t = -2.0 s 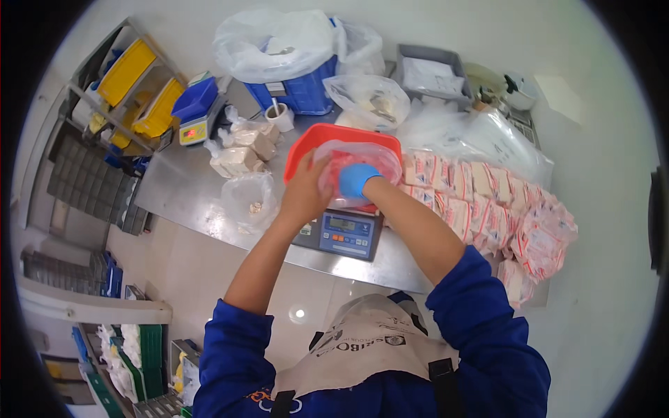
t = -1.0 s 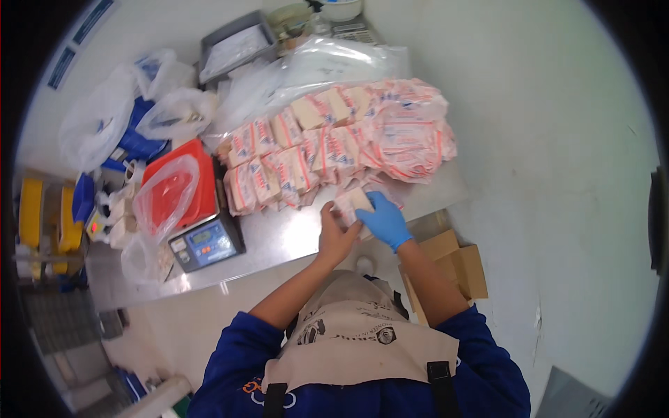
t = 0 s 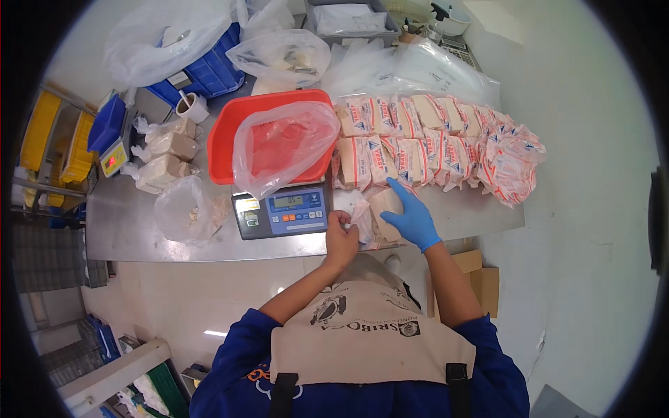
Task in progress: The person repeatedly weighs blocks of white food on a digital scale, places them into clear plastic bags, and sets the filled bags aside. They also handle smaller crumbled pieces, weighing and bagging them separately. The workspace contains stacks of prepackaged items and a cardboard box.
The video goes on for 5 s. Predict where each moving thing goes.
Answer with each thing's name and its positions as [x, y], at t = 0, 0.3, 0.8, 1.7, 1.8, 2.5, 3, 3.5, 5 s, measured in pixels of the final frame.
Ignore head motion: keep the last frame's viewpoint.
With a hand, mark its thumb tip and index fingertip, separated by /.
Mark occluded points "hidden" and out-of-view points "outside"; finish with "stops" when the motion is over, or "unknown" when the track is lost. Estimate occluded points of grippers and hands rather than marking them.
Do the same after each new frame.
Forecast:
cream yeast block: [387, 212] [396, 220] [361, 170] [272, 135] stops
red and white printed wrapper: [366, 217] [365, 221] [382, 222] [382, 222] [385, 219] [384, 148] [212, 140] [411, 71] [518, 136]
bunch of empty printed wrappers: [511, 162] [511, 162] [511, 162] [511, 162] [511, 162] [511, 162] [511, 162] [511, 162] [495, 142]
left hand: [354, 227]/[346, 216] [352, 227]/[346, 211] [259, 172]/[251, 139] [304, 210]/[312, 185] [338, 229]/[356, 217] [300, 186]/[298, 171] [256, 159]/[232, 126] [317, 173]/[304, 140] [504, 134]/[502, 120]
right hand: [386, 215]/[392, 178] [396, 220]/[394, 187] [352, 156]/[340, 141] [383, 157]/[381, 144] [414, 193]/[420, 184] [464, 132]/[450, 116] [281, 103]/[248, 90] [495, 91]/[491, 63] [501, 152]/[515, 138]

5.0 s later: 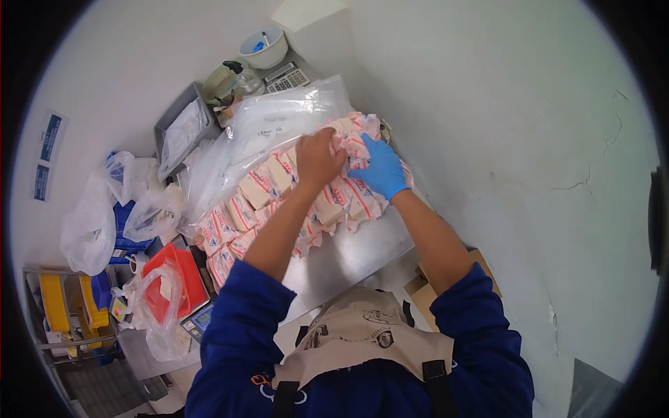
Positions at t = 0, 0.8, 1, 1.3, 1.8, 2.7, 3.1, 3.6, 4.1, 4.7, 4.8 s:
clear plastic bag: [162, 303] [162, 303] [162, 303] [162, 303] [162, 303] [162, 303] [162, 303] [162, 303] [163, 304] [155, 290] [155, 289]
bunch of empty printed wrappers: [355, 152] [319, 257] [366, 248] [474, 270] [461, 286] stops
cream yeast block: hidden [372, 177] [372, 177] [372, 177] [372, 177] [423, 212] [390, 259] [294, 308] [199, 268] [160, 269] [164, 275]
red and white printed wrapper: hidden [373, 183] [373, 183] [373, 183] [373, 183] [424, 213] [388, 260] [279, 313] [171, 303] [128, 299] [115, 300]
left hand: [338, 151]/[328, 135] [311, 222]/[344, 204] [374, 246]/[391, 241] [385, 256]/[384, 248] [343, 165]/[336, 159] [407, 223]/[398, 198] [379, 265]/[361, 246] [269, 313]/[271, 310] [162, 315]/[151, 301] [147, 306]/[132, 282] [144, 303]/[131, 281]
right hand: [352, 170]/[365, 136] [312, 294]/[332, 235] [379, 265]/[400, 236] [493, 267]/[494, 265] [464, 285]/[463, 284] [438, 220]/[436, 217] [402, 262]/[402, 253] [294, 305]/[289, 299] [185, 291]/[182, 281] [125, 281]/[128, 270] [111, 284]/[115, 273]

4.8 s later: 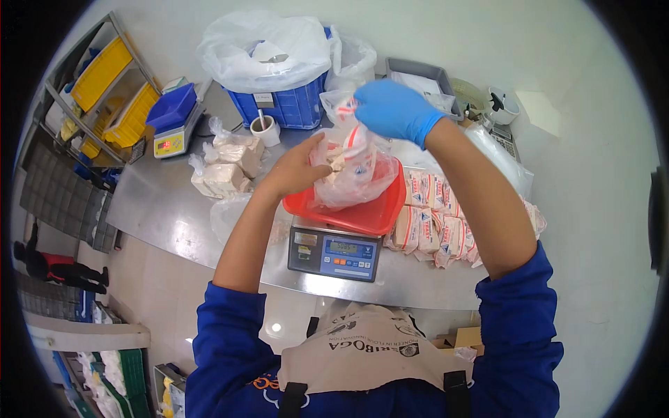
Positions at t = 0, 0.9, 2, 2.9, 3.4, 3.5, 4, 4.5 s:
clear plastic bag: [353, 173] [384, 168] hidden [343, 177] [293, 177] [293, 177] [293, 177] [309, 176]
red and white printed wrapper: [351, 131] [518, 185] [504, 369] hidden hidden hidden hidden hidden
handful of yeast crumbs: hidden hidden hidden hidden [358, 158] [358, 148] [240, 190] [245, 234]
left hand: [327, 170]/[321, 134] [351, 170]/[336, 133] [509, 333]/[516, 321] [290, 298]/[286, 280] [261, 293]/[258, 275] [247, 287]/[241, 269] [236, 237]/[229, 215] [234, 260]/[222, 237]
right hand: [362, 114]/[362, 111] [554, 205]/[546, 192] [497, 383]/[492, 387] [374, 154]/[371, 143] [358, 163]/[356, 153] [359, 156]/[356, 144] [253, 207]/[247, 191] [317, 152]/[315, 149]

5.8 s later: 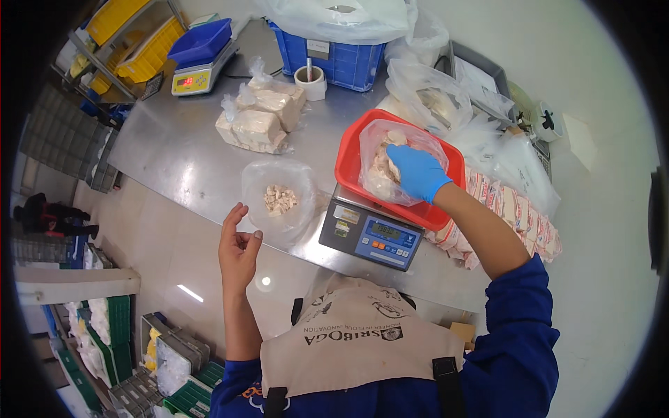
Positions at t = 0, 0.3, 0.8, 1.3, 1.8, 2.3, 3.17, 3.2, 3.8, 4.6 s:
clear plastic bag: [395, 162] [395, 162] [395, 162] [395, 162] [395, 162] [395, 162] [395, 162] [395, 162] [407, 158] [324, 329]
cream yeast block: [387, 162] [387, 162] [387, 162] [387, 162] [387, 162] [387, 162] [387, 162] [387, 162] [402, 152] [332, 273]
handful of yeast crumbs: hidden hidden [418, 136] [414, 132] [412, 141] [412, 121] hidden hidden hidden hidden
left hand: [258, 236]/[246, 209] [260, 236]/[249, 210] [251, 236]/[238, 211] [236, 230]/[224, 211] [235, 229]/[224, 211] [224, 241]/[214, 225] [263, 202]/[252, 177] [273, 194]/[262, 167] [363, 124]/[357, 130] [240, 59]/[275, 45]
right hand: [395, 172]/[394, 160] [396, 170]/[395, 165] [411, 145]/[412, 140] [407, 142]/[407, 135] [408, 150]/[403, 144] [402, 132]/[402, 135] [309, 173]/[292, 159] [319, 159]/[305, 139] [446, 127]/[445, 127] outside

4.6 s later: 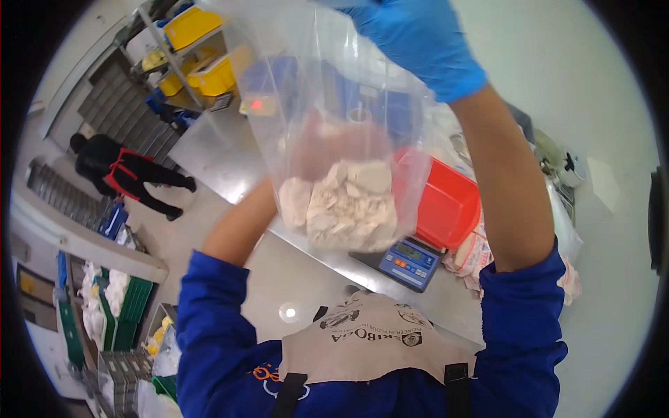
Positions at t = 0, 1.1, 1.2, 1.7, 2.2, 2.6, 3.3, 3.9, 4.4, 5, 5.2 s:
clear plastic bag: [340, 162] [299, 280] [285, 289] [263, 281] [268, 255] [266, 271] [261, 214] [290, 188] [329, 207] stops
cream yeast block: [350, 199] [292, 287] [277, 298] [259, 284] hidden hidden hidden hidden hidden hidden hidden
clear plastic bag: hidden hidden hidden hidden hidden hidden hidden [565, 213] [539, 214] [562, 206] [560, 220]
left hand: [314, 87]/[334, 83] [311, 244]/[315, 243] [292, 249]/[292, 249] [246, 225]/[256, 240] [258, 237]/[261, 235] [249, 253]/[254, 260] [239, 189]/[242, 192] [273, 179]/[273, 185] [330, 231]/[318, 221] [497, 285]/[502, 275] [490, 311]/[495, 301]
right hand: [339, 16]/[368, 26] [300, 224]/[289, 212] [318, 224]/[315, 219] [273, 238]/[272, 237] [262, 237]/[259, 221] [257, 263]/[257, 252] [273, 209]/[278, 207] [506, 250]/[503, 251] [537, 228]/[541, 229] [563, 221]/[561, 221] [548, 243]/[545, 241]

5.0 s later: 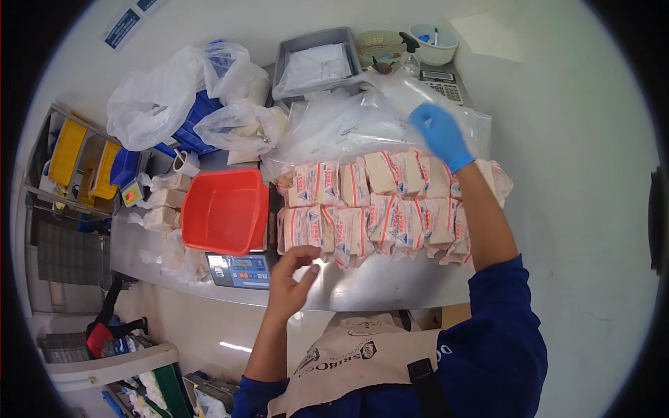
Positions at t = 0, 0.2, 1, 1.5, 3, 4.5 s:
clear plastic bag: [402, 104] [413, 121] [394, 102] [327, 258] [270, 357] [254, 240]
left hand: [314, 267]/[314, 254] [333, 292]/[336, 279] [357, 227]/[349, 214] [285, 293]/[271, 266] [256, 351]/[250, 346] [207, 379]/[199, 366]
right hand: [414, 122]/[415, 122] [407, 162]/[407, 159] [416, 127]/[416, 122] [379, 222]/[375, 206] [262, 351]/[270, 344] [284, 189]/[273, 184]

